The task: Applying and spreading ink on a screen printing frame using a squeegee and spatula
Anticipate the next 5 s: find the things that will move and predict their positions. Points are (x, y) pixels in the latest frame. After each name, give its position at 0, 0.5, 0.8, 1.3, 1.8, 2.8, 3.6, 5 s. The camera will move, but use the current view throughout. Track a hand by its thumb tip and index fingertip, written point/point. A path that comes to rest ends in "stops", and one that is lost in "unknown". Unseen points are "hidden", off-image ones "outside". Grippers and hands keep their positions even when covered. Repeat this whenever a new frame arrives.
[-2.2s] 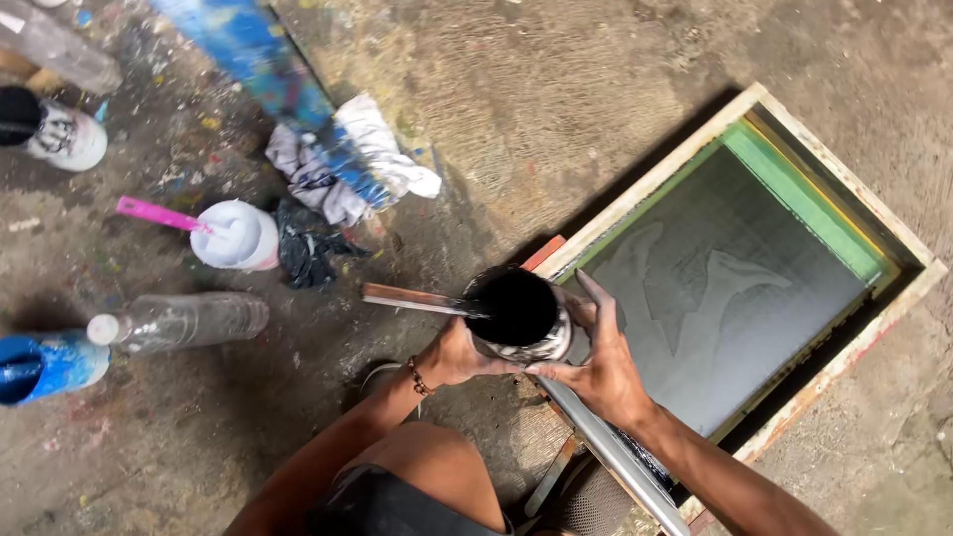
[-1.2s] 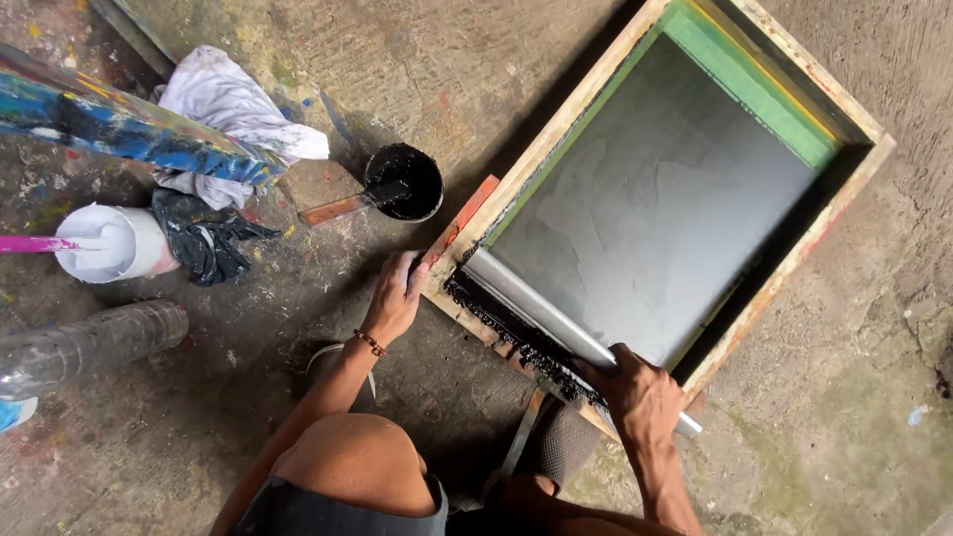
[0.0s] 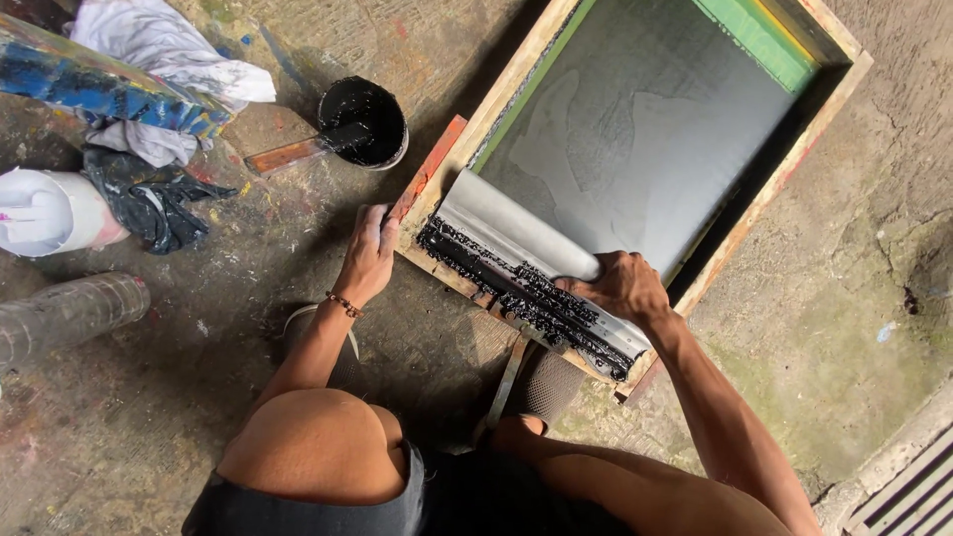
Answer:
black ink tub with spatula: (363, 124) (363, 124) (353, 150) (370, 170) (452, 221) (423, 282) (354, 309) (487, 298)
aluminium squeegee with red blade: (536, 275) (565, 291) (564, 266) (932, 25) (939, 198) (763, 196) (720, 265) (892, 273)
left hand: (394, 221)/(394, 210) (381, 199)/(343, 174) (403, 178)/(342, 132) (431, 213)/(392, 131) (500, 265)/(444, 148) (522, 329)/(456, 158) (459, 341)/(430, 196) (520, 349)/(521, 203)
right hand: (567, 281)/(595, 285) (596, 295)/(622, 306) (594, 293)/(619, 307) (755, 202)/(758, 213) outside (656, 196)/(707, 205) (736, 279)/(759, 282) (692, 261)/(727, 238)

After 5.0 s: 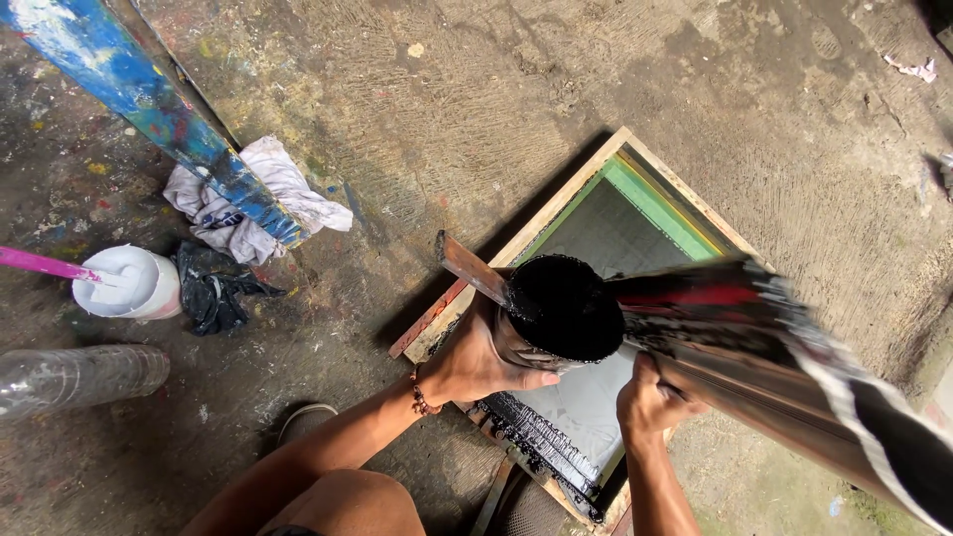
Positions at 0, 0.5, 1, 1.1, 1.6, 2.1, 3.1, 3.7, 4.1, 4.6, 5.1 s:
black ink tub with spatula: (558, 314) (519, 266) (547, 327) (553, 327) (559, 307) (536, 319) (518, 363) (523, 329) (492, 260) (535, 391) (541, 388)
aluminium squeegee with red blade: (767, 357) (687, 324) (788, 304) (787, 302) (718, 277) (753, 256) (766, 341) (712, 286) (694, 302) (779, 303) (639, 272)
left hand: (548, 385)/(547, 292) (522, 347)/(502, 246) (537, 388)/(527, 290) (543, 389)/(533, 288) (550, 384)/(543, 282) (531, 382)/(516, 289) (496, 421)/(513, 327) (506, 385)/(511, 333) (484, 344)/(502, 238) (515, 447)/(530, 366) (518, 430)/(528, 373)
right hand: (650, 356)/(670, 340) (648, 370)/(656, 386) (703, 362)/(686, 368) (674, 364)/(671, 362) (626, 356)/(625, 355) (640, 360)/(638, 352) (765, 335)/(757, 328) (674, 340)/(669, 358) (687, 355)/(658, 363) (744, 299)/(695, 306) (633, 311)/(598, 340)

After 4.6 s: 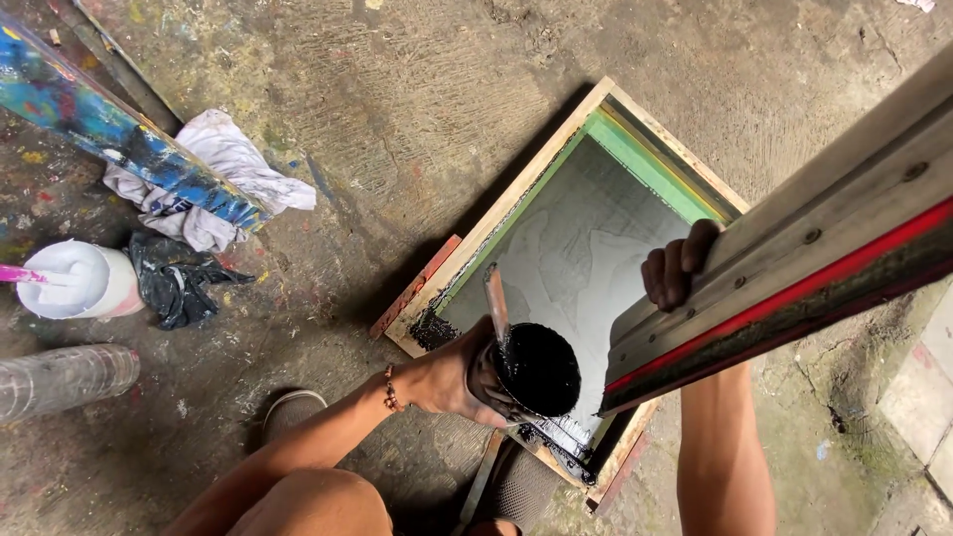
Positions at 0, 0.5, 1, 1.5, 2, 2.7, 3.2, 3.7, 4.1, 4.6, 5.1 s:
black ink tub with spatula: (524, 374) (531, 368) (428, 280) (371, 228) (364, 245) (387, 238) stops
aluminium squeegee with red blade: (789, 268) (634, 234) (576, 325) (527, 383) (502, 397) (498, 386) (501, 380) (495, 389) (495, 388) (493, 396) (518, 379)
left hand: (506, 427)/(520, 340) (509, 407)/(517, 348) (416, 356)/(430, 256) (383, 277)/(368, 230) (374, 282)/(336, 253) (408, 351)/(439, 311) (408, 349)/(437, 309) (407, 354)/(432, 318) (402, 356)/(433, 322) (409, 363)/(436, 324) (440, 338)/(461, 302)
right hand: (751, 265)/(696, 273) (628, 276)/(591, 307) (622, 357)/(608, 358) (550, 402)/(562, 402) (535, 434)/(543, 415) (563, 456)/(569, 427) (556, 439)/(567, 411) (560, 456)/(565, 424) (553, 449)/(560, 419) (558, 446)/(564, 429) (531, 396)/(551, 393)

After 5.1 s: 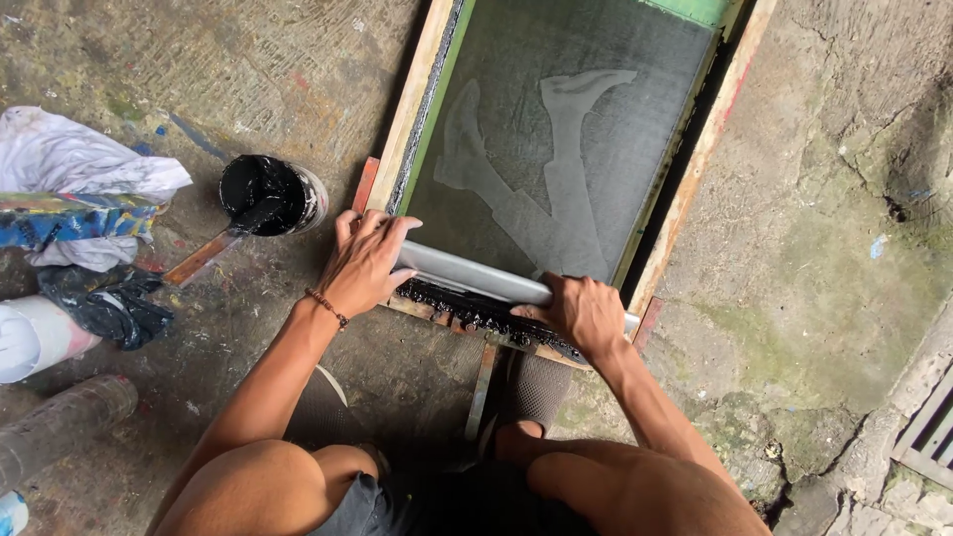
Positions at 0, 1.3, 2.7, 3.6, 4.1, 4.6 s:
black ink tub with spatula: (272, 195) (272, 195) (386, 257) (406, 305) (293, 397) (357, 320)
aluminium squeegee with red blade: (506, 295) (503, 280) (821, 226) (883, 225) (718, 245) (850, 198)
left hand: (408, 270)/(418, 226) (330, 238)/(329, 223) (418, 320)/(316, 210) (431, 384)/(340, 205) (341, 481)/(217, 237) (373, 390)/(325, 252)
right hand: (524, 310)/(550, 299) (539, 286)/(566, 283) (796, 308)/(833, 242) (617, 246)/(671, 221) (644, 256)/(677, 239) (694, 296)/(692, 300)

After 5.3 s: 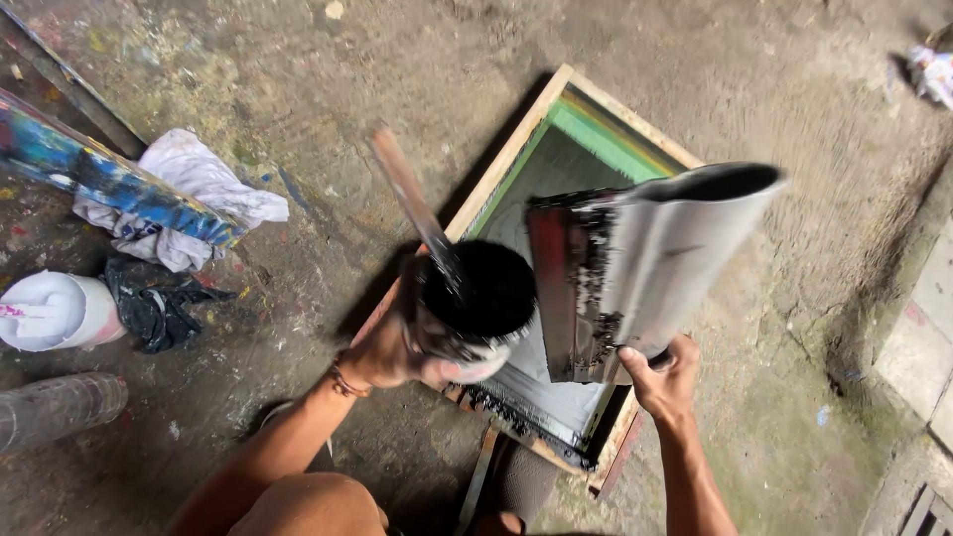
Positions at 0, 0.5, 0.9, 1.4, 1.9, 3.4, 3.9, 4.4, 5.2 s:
black ink tub with spatula: (474, 308) (348, 251) (378, 254) (376, 251) (379, 255) (379, 255) (385, 259) (395, 265) (471, 284)
aluminium squeegee with red blade: (633, 268) (674, 341) (673, 372) (650, 364) (644, 339) (595, 314) (585, 321) (619, 267) (717, 145)
left hand: (464, 370)/(468, 265) (373, 309)/(343, 241) (404, 310)/(370, 242) (399, 305)/(366, 235) (403, 304)/(365, 236) (404, 303)/(345, 231) (411, 302)/(357, 237) (423, 309)/(374, 244) (476, 335)/(436, 248)
right hand: (622, 349)/(634, 346) (660, 378)/(664, 409) (665, 404)/(670, 438) (640, 391)/(641, 420) (630, 368)/(620, 388) (577, 339)/(572, 354) (567, 345)/(567, 360) (603, 300)/(596, 317) (614, 272)/(632, 275)

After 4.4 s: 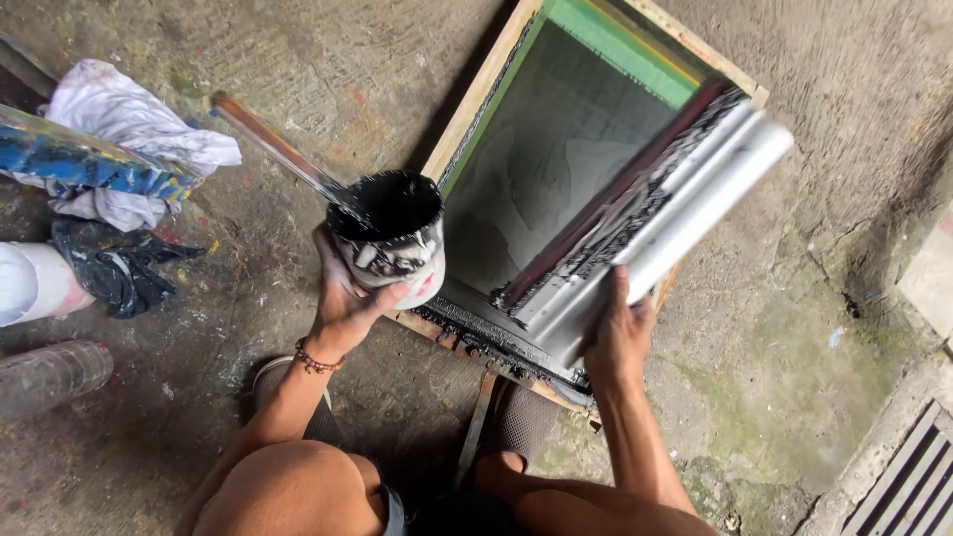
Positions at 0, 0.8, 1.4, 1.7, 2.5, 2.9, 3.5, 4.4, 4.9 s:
black ink tub with spatula: (387, 238) (472, 257) (471, 254) (473, 252) (474, 243) (477, 241) (457, 236) (474, 268) (405, 236)
aluminium squeegee with red blade: (640, 226) (781, 78) (799, 65) (800, 33) (825, 4) outside outside (863, 28) (766, 58)
left hand: (420, 289)/(360, 217) (481, 315)/(432, 217) (478, 309)/(428, 213) (479, 312)/(432, 217) (486, 308)/(440, 226) (489, 308)/(445, 230) (461, 298)/(416, 203) (462, 327)/(432, 229) (400, 300)/(394, 191)
right hand: (622, 265)/(613, 283) (639, 244)/(662, 247) (648, 239)/(677, 246) (634, 243)/(664, 248) (603, 259)/(639, 257) (626, 258)/(668, 248) (617, 256)/(640, 250) (738, 217)/(745, 213) (666, 265)/(674, 274)

